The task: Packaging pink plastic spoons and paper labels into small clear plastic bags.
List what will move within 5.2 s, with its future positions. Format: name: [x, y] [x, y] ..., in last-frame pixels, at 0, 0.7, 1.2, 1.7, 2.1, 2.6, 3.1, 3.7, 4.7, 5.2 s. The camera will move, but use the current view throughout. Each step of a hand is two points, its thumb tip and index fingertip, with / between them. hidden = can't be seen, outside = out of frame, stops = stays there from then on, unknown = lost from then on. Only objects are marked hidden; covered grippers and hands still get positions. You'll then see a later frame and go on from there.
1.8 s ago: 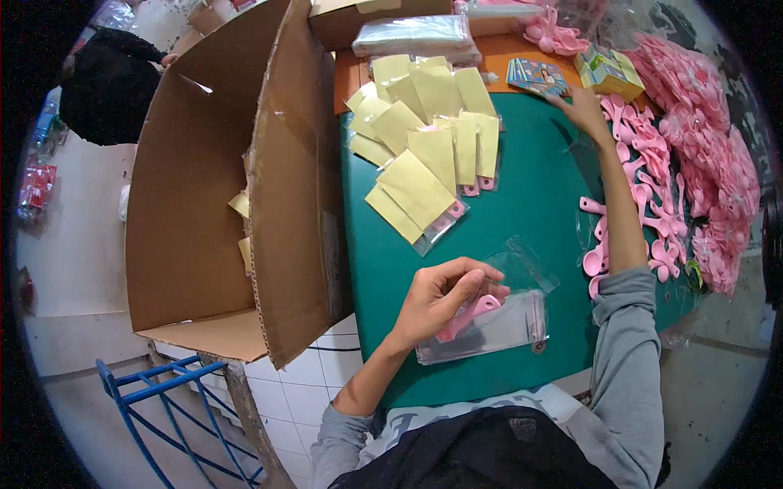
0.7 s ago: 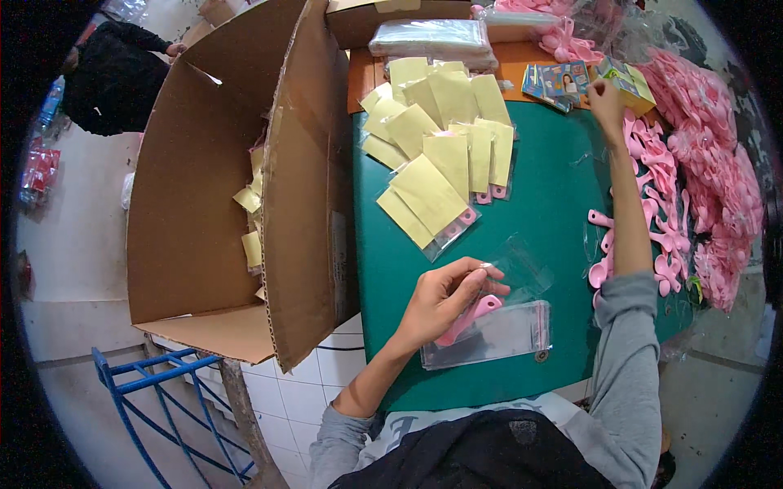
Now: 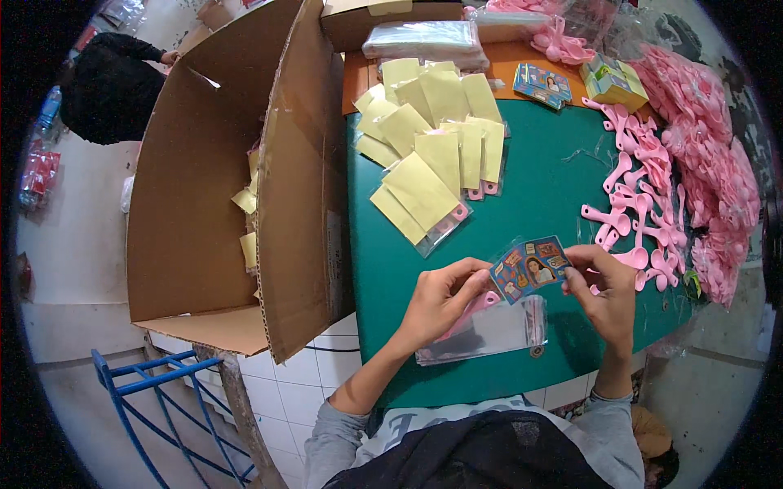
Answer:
pink plastic spoon: [469, 313] [487, 331] [505, 337] [477, 295] [478, 302] [479, 311] [480, 319] [487, 328] [485, 337] [484, 210]
small clear plastic bag: [495, 289] [490, 316] [512, 323] [476, 267] [474, 280] [473, 290] [469, 297] [470, 302] [465, 305] [475, 174]
printed paper label with yellow back: [530, 269] [507, 310] [504, 319] [480, 254] [476, 266] [474, 277] [468, 274] [467, 287] [463, 295] [475, 168]
left hand: [482, 268]/[489, 269] [504, 317]/[510, 269] [469, 341]/[477, 276] [446, 337]/[443, 292] [454, 354]/[430, 296] [453, 331]/[444, 276] [446, 328]/[466, 311] [452, 352]/[458, 335] [454, 341]/[451, 306] [504, 315]/[508, 295]
right hand: [571, 267]/[566, 250] [518, 319]/[522, 311] [527, 321]/[530, 308] [472, 354]/[470, 328] [458, 347]/[462, 332] [462, 369]/[465, 359] [637, 230]/[644, 210] [496, 343]/[499, 333] [493, 328]/[495, 295] [616, 265]/[608, 245]

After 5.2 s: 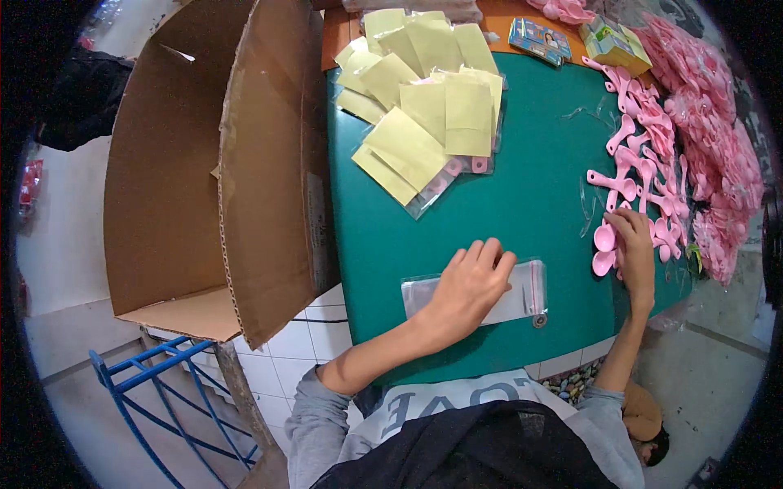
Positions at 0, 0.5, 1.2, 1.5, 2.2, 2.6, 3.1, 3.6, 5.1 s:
pink plastic spoon: [614, 236] [569, 273] [550, 268] [531, 287] [523, 292] [468, 297] [461, 263] [490, 290] [476, 290]
small clear plastic bag: [495, 297] [481, 297] [484, 289] [485, 301] [511, 293] [480, 309] [483, 242] [495, 283] [488, 283]
printed paper label with yellow back: [540, 38] [540, 38] [540, 38] [540, 38] [540, 38] [540, 38] [544, 56] [537, 278] [483, 273]
left hand: [504, 282]/[508, 261] [501, 266]/[494, 257] [503, 271]/[501, 249] [508, 274]/[510, 259] [490, 292]/[510, 287] [453, 276]/[484, 281] [464, 227]/[483, 234] [498, 265]/[503, 256] [460, 281]/[450, 236]
right hand: [619, 233]/[611, 211] [582, 277]/[569, 252] [572, 268]/[574, 255] [546, 289]/[546, 271] [654, 142]/[661, 132] [559, 40]/[575, 51] [576, 56]/[575, 53] [566, 265]/[564, 250] [527, 298]/[517, 285]

